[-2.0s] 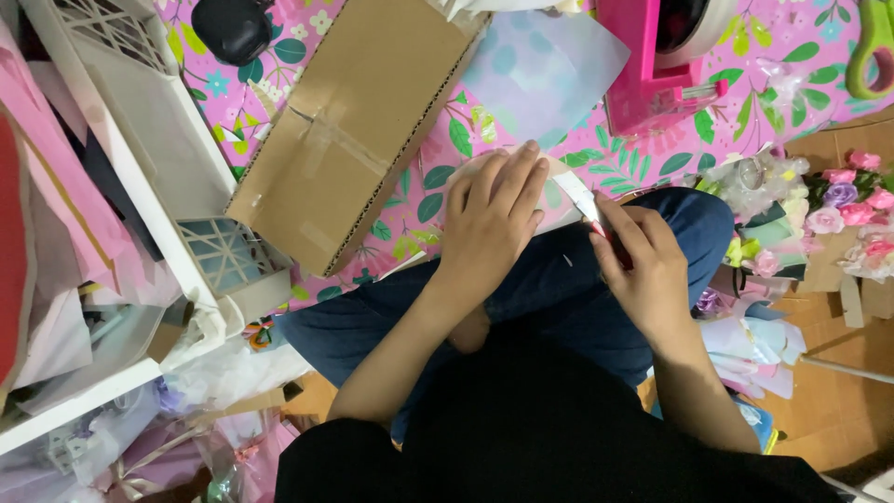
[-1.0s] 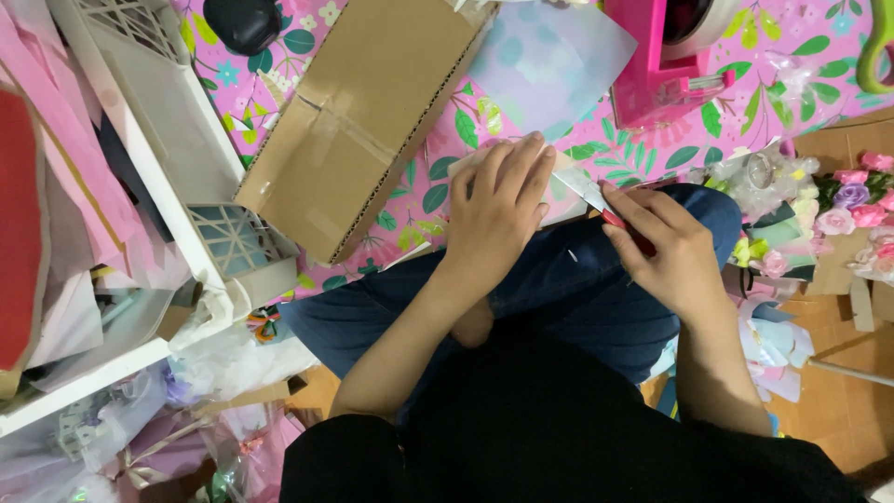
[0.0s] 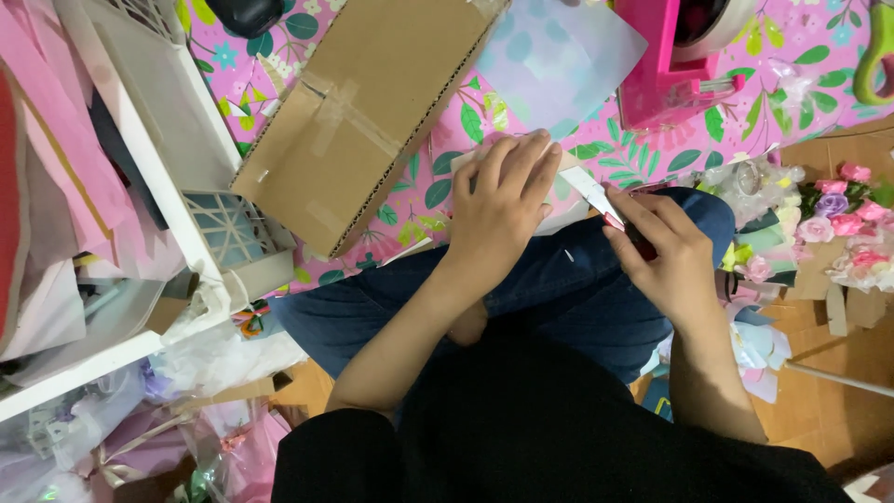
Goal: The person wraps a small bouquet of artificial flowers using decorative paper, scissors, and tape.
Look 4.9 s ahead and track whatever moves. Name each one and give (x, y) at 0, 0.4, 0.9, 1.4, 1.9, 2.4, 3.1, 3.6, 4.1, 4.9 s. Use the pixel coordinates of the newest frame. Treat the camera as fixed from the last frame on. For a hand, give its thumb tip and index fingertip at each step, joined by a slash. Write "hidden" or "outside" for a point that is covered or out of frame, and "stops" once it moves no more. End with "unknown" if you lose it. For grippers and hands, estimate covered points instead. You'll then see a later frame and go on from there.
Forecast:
red utility knife: (616, 221) (605, 228) (618, 226) (622, 212) (629, 204) (622, 215) (613, 220) (664, 228) (758, 65) (721, 108)
left hand: (546, 205)/(557, 150) (545, 204)/(559, 151) (540, 214)/(558, 154) (539, 214)/(559, 156) (538, 220)/(561, 161) (536, 219)/(563, 160) (535, 220)/(563, 161) (552, 220)/(560, 165) (557, 183)/(550, 161) (549, 173)/(544, 178)
right hand: (605, 224)/(607, 192) (600, 228)/(596, 198) (606, 225)/(609, 193) (615, 216)/(614, 189) (622, 211)/(610, 185) (615, 227)/(608, 195) (602, 225)/(600, 194) (655, 232)/(667, 200) (736, 75)/(766, 53) (565, 183)/(557, 171)

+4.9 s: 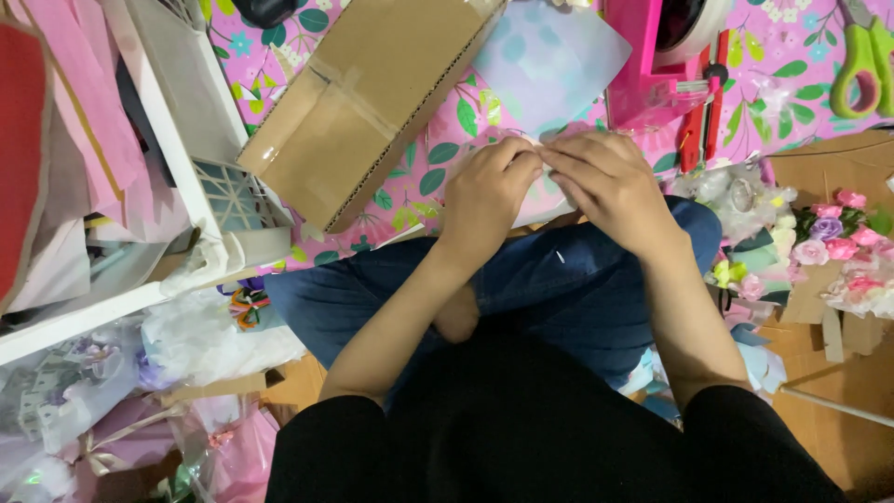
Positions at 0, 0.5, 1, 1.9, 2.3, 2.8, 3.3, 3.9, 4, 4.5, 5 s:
pale pink gold-edged wrapping paper: (539, 193) (536, 174) (539, 177) (532, 177) (534, 178) (531, 184) (536, 197) (546, 190) (548, 200) (565, 132) (516, 144)
left hand: (539, 160)/(534, 165) (538, 179)/(528, 116) (537, 182)/(532, 120) (532, 189)/(520, 118) (529, 188)/(520, 120) (528, 186)/(521, 118) (536, 202)/(537, 148) (547, 159)/(538, 160) (553, 168)/(542, 167) (442, 213)/(430, 208) (488, 242)/(476, 238)
right hand: (552, 168)/(545, 156) (546, 155)/(547, 148) (546, 158)/(547, 154) (555, 151)/(552, 153) (546, 137)/(554, 142) (567, 125)/(565, 126) (756, 170)/(757, 171) (755, 137)/(777, 121) (766, 154)/(779, 143) (514, 241)/(528, 196) (544, 269)/(533, 250)

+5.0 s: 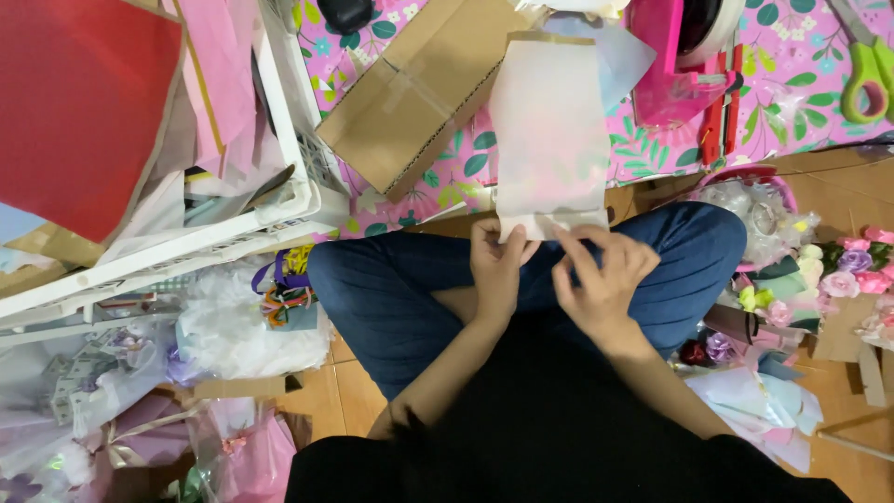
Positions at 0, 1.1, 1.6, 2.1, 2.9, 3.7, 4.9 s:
pale pink gold-edged wrapping paper: (550, 137) (595, 216) (592, 223) (578, 215) (576, 175) (591, 167) (561, 109)
artificial rose bouquet with cardboard base: (425, 84) (425, 84) (425, 84) (425, 84) (425, 84) (425, 84) (396, 60)
left hand: (521, 227)/(509, 225) (517, 224)/(492, 177) (519, 245)/(510, 225) (508, 213)/(485, 190) (505, 173)/(476, 151) (567, 197)/(552, 142) (481, 41)/(434, 1)
right hand: (573, 249)/(564, 227) (669, 273)/(664, 269) (673, 258)/(683, 248) (650, 247)/(661, 245) (655, 224)/(654, 221) (662, 212)/(663, 208) (610, 194)/(612, 197)

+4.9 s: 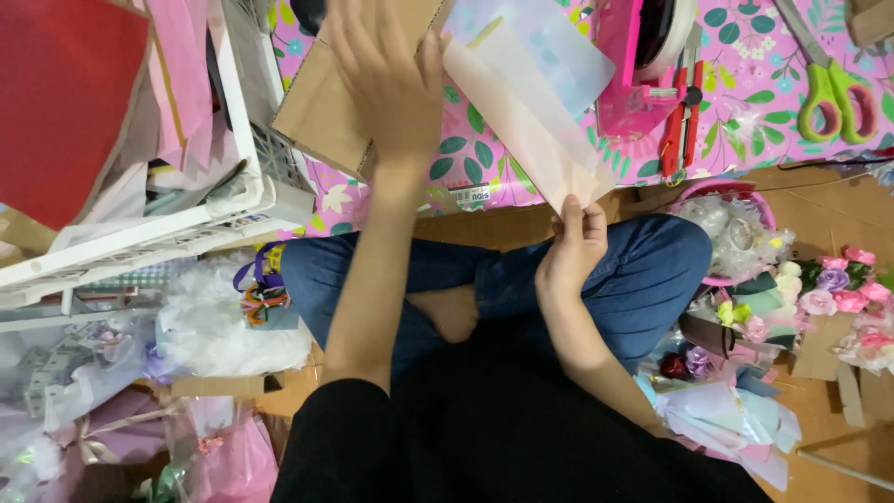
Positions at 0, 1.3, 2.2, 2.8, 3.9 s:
pale pink gold-edged wrapping paper: (528, 117) (523, 102) (522, 91) stops
artificial rose bouquet with cardboard base: (360, 63) (373, 44) stops
left hand: (442, 47)/(391, 6) (566, 147)/(516, 79) (559, 129)/(542, 82) (557, 145)/(524, 84) (556, 146)/(519, 91)
right hand: (574, 202)/(577, 206) (559, 212)/(556, 183) (566, 204)/(558, 176) (693, 123)/(691, 108) (686, 56)/(689, 81)

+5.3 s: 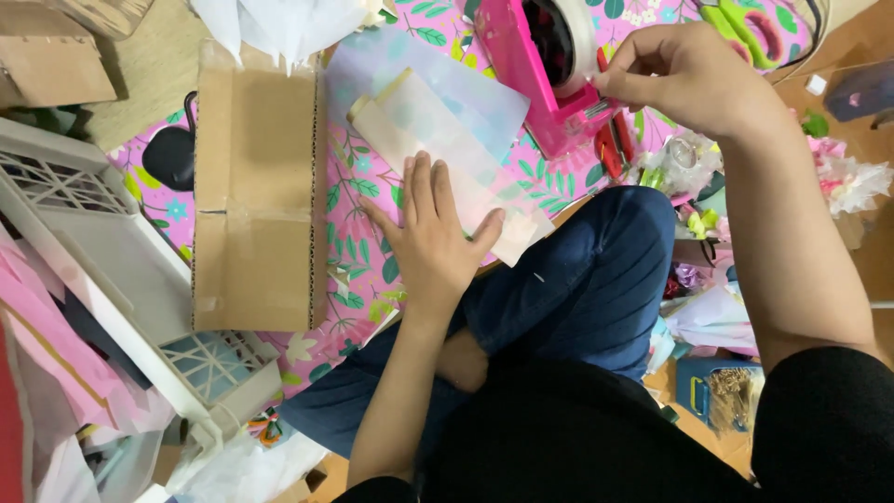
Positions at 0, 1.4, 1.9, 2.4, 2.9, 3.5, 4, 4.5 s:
piece of clear tape: (592, 92) (592, 145) (593, 139) (579, 181) (491, 189) (475, 172) stops
right hand: (600, 82)/(611, 94) (604, 131)/(620, 167) (600, 131)/(613, 156) (585, 189)/(586, 191) (493, 192)/(497, 198) (472, 179)/(480, 153) (471, 184)/(488, 168) (474, 187)/(487, 176)

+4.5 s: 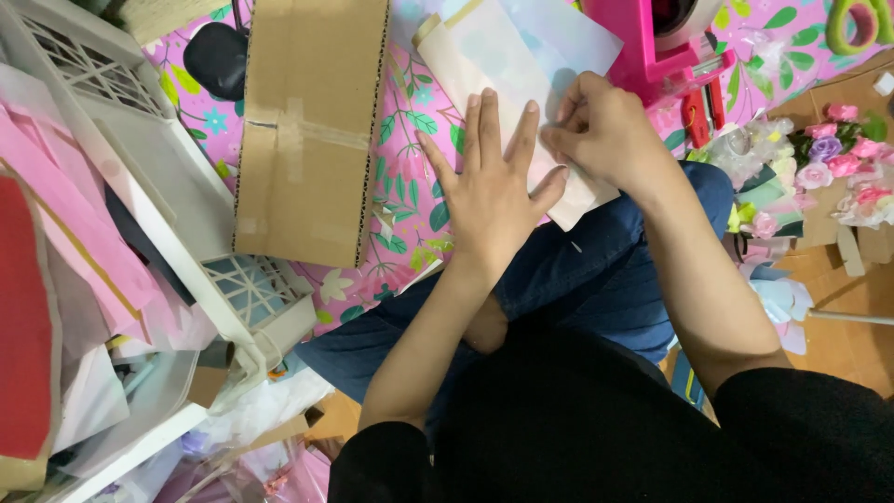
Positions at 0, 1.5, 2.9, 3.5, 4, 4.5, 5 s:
pale pink gold-edged wrapping paper: (514, 109) (514, 130) (357, 389) (328, 271) (407, 191) (425, 157) (433, 148)
artificial rose bouquet with cardboard base: (313, 115) (313, 115) (309, 125) (544, 222) (516, 243) (514, 240) (522, 264)
left hand: (565, 167)/(535, 98) (565, 116)/(496, 54) (424, 471)/(385, 422) (411, 348)/(354, 320) (431, 327)/(465, 268) (398, 329)/(449, 241) (397, 302)/(437, 222)
right hand: (546, 134)/(564, 122) (577, 205)/(571, 201) (324, 100)/(352, 84) (557, 323)/(555, 240) (550, 334)/(556, 260) (532, 323)/(541, 247) (537, 337)/(544, 281)

